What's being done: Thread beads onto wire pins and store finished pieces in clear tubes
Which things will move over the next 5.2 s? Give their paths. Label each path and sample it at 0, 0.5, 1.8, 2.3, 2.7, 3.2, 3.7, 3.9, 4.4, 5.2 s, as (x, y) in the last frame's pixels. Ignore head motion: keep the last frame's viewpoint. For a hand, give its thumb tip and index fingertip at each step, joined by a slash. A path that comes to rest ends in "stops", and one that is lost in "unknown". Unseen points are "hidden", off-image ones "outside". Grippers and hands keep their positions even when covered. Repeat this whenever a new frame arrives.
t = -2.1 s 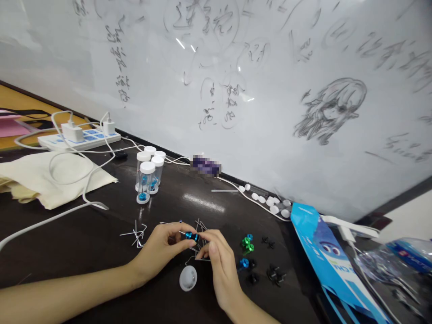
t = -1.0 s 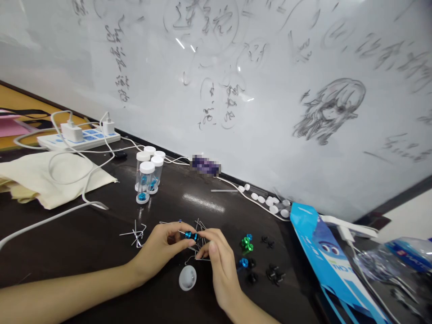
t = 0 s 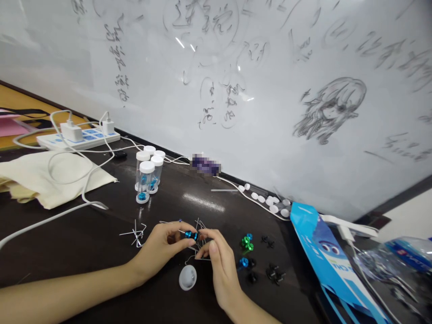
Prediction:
blue bead assembly on a wire pin: (191, 235) (192, 242) (196, 249) (209, 243) (195, 250) (196, 245) (197, 242) (195, 248) (195, 243) (196, 243)
left hand: (194, 240)/(197, 234) (196, 248)/(197, 246) (198, 254)/(202, 250) (198, 252)/(198, 241) (199, 260)/(202, 248) (199, 249)/(196, 247) (199, 247)/(197, 243) (200, 252)/(196, 247) (200, 247)/(197, 246) (199, 246)/(196, 244)
right hand: (213, 240)/(199, 235) (200, 246)/(196, 251) (204, 252)/(200, 262) (216, 246)/(210, 249) (202, 255)/(198, 259) (199, 252)/(199, 251) (202, 251)/(202, 240) (205, 249)/(201, 253) (201, 249)/(200, 250) (214, 244)/(199, 246)

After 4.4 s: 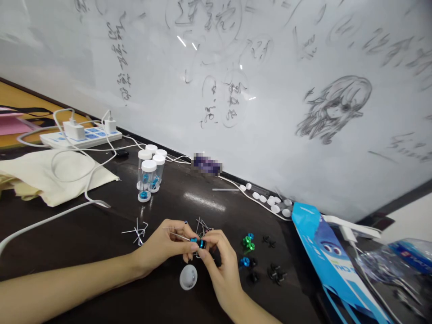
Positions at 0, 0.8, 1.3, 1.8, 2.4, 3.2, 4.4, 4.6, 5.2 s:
right hand: (203, 248)/(202, 249) (216, 244)/(200, 245) (219, 244)/(202, 239) (219, 243)/(202, 237) (206, 245)/(202, 244) (209, 242)/(201, 256) (205, 248)/(204, 242) (206, 246)/(200, 259) (203, 248)/(204, 241)

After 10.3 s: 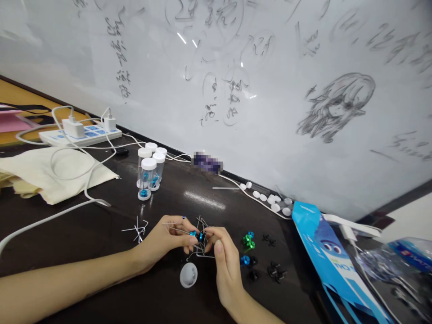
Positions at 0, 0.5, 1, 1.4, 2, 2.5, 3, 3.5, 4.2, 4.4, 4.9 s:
right hand: (219, 241)/(204, 234) (218, 240)/(203, 235) (218, 241)/(203, 235) (206, 242)/(202, 238) stops

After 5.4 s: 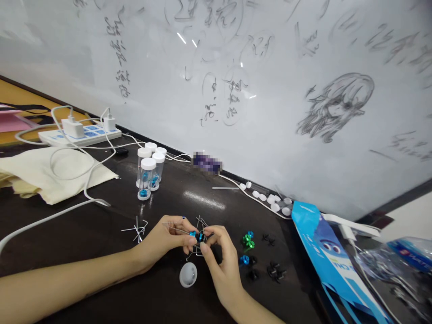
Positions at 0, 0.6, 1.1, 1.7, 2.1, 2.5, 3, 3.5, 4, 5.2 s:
blue bead assembly on a wire pin: (196, 236) (196, 236) (196, 236) (196, 236) (196, 235) (196, 235) (196, 235) (197, 236) (195, 233) (190, 222)
left hand: (199, 241)/(197, 236) (199, 241)/(198, 236) (199, 242)/(197, 237) (199, 241)/(198, 236) (199, 241)/(198, 236) (199, 241)/(197, 236) (199, 240)/(197, 236) (199, 241)/(197, 236) (198, 238)/(197, 233) (190, 219)/(196, 219)
right hand: (206, 243)/(204, 234) (208, 243)/(203, 235) (213, 242)/(202, 238) (214, 241)/(202, 237) (210, 242)/(203, 236) (213, 241)/(203, 236) (213, 240)/(203, 236) (214, 239)/(201, 238) (218, 242)/(203, 236) (253, 195)/(251, 196)

